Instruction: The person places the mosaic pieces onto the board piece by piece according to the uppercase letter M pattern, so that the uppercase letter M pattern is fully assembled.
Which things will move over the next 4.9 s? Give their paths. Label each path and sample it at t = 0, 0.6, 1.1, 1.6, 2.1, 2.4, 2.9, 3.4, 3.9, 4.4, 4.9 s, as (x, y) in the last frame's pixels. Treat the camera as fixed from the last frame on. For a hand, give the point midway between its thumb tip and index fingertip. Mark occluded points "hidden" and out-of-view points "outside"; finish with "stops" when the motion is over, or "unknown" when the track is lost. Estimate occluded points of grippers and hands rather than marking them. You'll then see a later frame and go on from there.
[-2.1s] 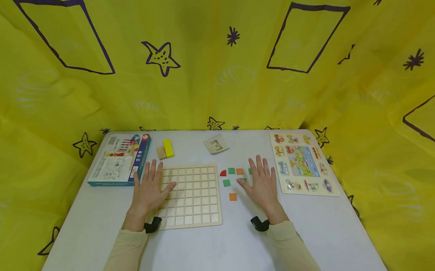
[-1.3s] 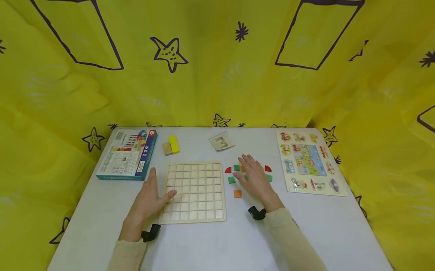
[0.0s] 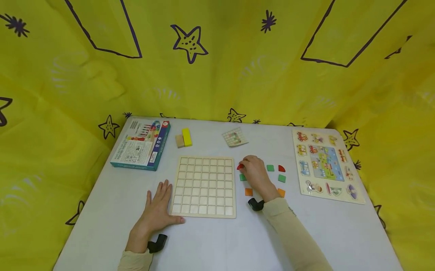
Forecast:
red quarter-circle tile: (241, 167) (235, 163) (207, 170) (194, 174) (191, 175) stops
right hand: (243, 168) (236, 164) (210, 171) (196, 174) (193, 175) (192, 175) (192, 175) (197, 172) (235, 161) (255, 165) (254, 166)

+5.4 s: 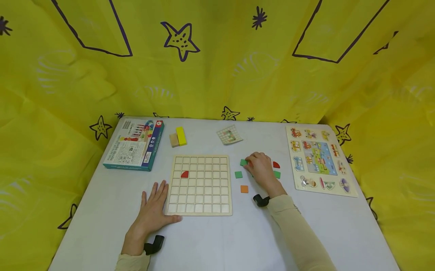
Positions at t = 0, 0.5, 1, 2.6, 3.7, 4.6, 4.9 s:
green square tile: (243, 163) (237, 160) (225, 161) (193, 174) stops
right hand: (248, 164) (241, 162) (229, 163) (197, 174) (198, 173) (241, 162) (250, 164)

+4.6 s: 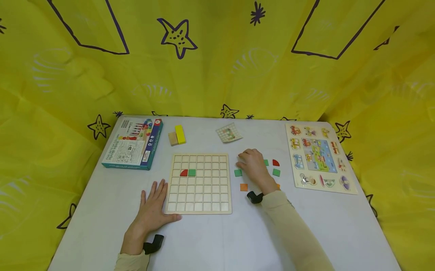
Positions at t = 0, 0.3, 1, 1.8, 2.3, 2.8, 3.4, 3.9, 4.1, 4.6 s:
orange square tile: (252, 162) (252, 162) (252, 161) (246, 157) (232, 156) (211, 165) (201, 171) stops
right hand: (240, 160) (250, 162) (254, 163) (248, 157) (234, 157) (213, 166) (202, 171) stops

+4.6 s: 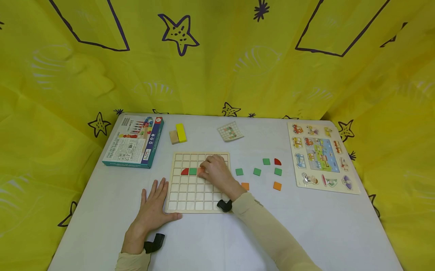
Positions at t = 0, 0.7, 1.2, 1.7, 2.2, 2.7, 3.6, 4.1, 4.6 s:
green square tile: (266, 161) (266, 161) (266, 161) (266, 161) (267, 161) (267, 160) (247, 157) (225, 162) (211, 168)
right hand: (202, 172) (232, 157) (255, 155) (266, 161) (269, 162) (270, 161) (249, 158) (227, 164) (213, 170)

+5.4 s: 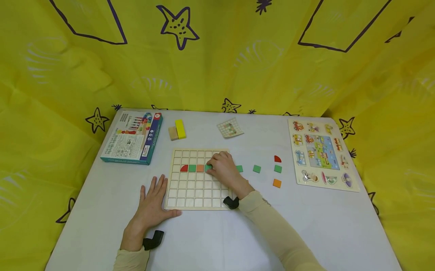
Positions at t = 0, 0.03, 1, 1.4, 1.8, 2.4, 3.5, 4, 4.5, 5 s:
red quarter-circle tile: (277, 159) (277, 159) (277, 159) (278, 158) (278, 158) (278, 158) (264, 155) (241, 158) (225, 163) (219, 166)
right hand: (209, 169) (209, 169) (237, 157) (263, 155) (278, 157) (279, 159) (265, 157) (243, 160) (226, 165) (219, 168)

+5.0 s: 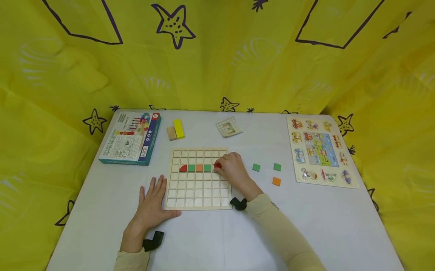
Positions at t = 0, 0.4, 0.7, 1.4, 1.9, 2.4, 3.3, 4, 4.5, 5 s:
green square tile: (238, 167) (238, 167) (238, 167) (238, 167) (238, 167) (238, 167) (238, 164) (220, 160) (198, 167) (185, 175)
right hand: (218, 167) (216, 168) (216, 169) (232, 165) (240, 167) (242, 168) (241, 165) (223, 162) (201, 169) (189, 176)

